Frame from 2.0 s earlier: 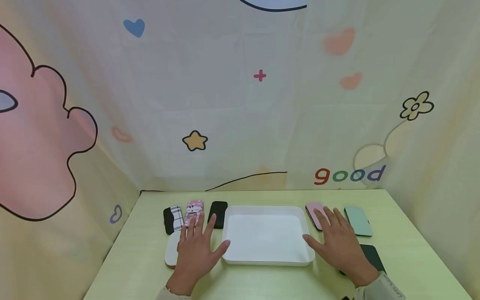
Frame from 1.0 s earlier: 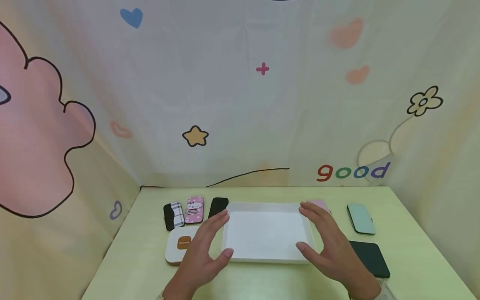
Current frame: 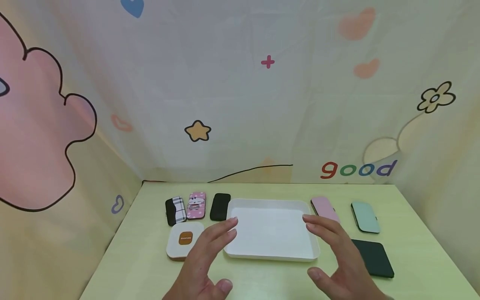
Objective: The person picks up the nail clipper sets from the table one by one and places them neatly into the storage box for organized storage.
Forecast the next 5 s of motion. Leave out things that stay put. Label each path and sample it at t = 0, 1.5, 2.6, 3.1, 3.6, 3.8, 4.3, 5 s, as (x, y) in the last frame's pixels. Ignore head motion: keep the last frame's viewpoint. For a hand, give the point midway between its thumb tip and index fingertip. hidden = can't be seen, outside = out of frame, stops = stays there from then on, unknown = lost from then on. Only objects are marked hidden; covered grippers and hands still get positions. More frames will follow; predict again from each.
left hand: (234, 248) (230, 243) (230, 236) (229, 233) (219, 231) (215, 229) (210, 229) (205, 230)
right hand: (305, 237) (305, 216) stops

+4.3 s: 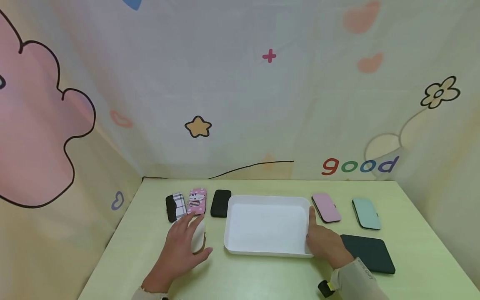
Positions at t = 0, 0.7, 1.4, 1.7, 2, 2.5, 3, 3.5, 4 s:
white square case with brown label: (187, 235) (187, 236) (187, 235) (187, 234) (187, 234) (188, 233) (188, 233) (192, 231) (201, 225)

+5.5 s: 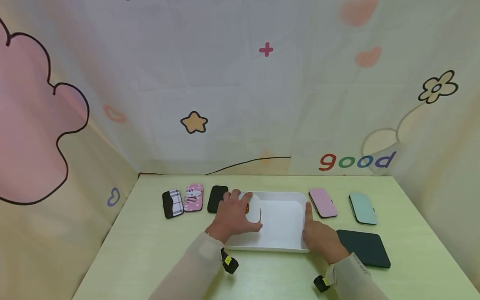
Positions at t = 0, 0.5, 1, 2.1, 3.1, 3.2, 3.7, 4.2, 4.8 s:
left hand: (256, 204) (258, 208) (259, 211) (248, 220) (244, 207) (240, 205) (222, 194) (223, 197) (227, 197)

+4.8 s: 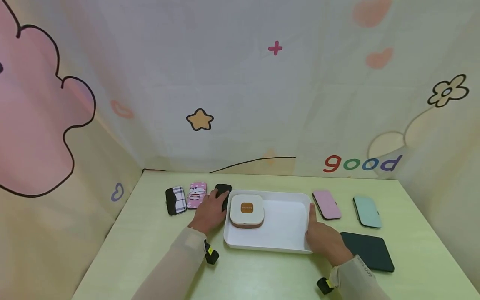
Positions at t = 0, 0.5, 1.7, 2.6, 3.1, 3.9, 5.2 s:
small black nail clipper case: (222, 197) (220, 200) (214, 209) (245, 201) (263, 204) (273, 209) (277, 216)
left hand: (231, 196) (229, 201) (219, 209) (246, 202) (262, 204) (274, 210) (273, 220)

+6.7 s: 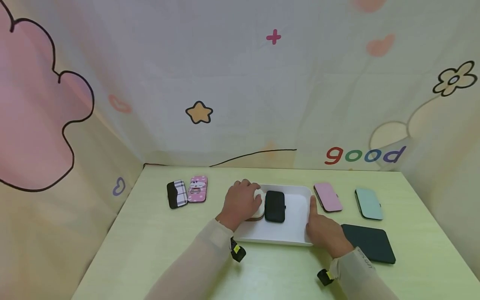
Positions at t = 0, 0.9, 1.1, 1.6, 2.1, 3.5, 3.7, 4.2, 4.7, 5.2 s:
pink cartoon nail clipper case: (198, 188) (198, 188) (198, 188) (199, 189) (204, 195) (261, 190) (273, 194) (292, 201) (296, 205) (296, 208)
left hand: (259, 189) (210, 183) (210, 187) (210, 190) (214, 194) (263, 189) (274, 194) (292, 200) (298, 206) (293, 211)

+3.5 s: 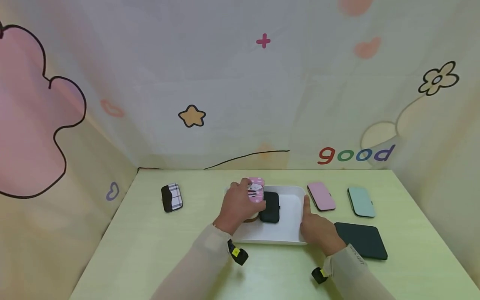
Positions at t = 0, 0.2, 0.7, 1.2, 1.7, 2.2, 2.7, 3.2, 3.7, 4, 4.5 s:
pink cartoon nail clipper case: (255, 191) (266, 195) (285, 201) (290, 205) stops
left hand: (257, 190) (268, 194) (286, 201) (292, 206) (288, 211) (288, 212) (284, 203) (251, 186) (202, 187) (187, 193) (181, 195)

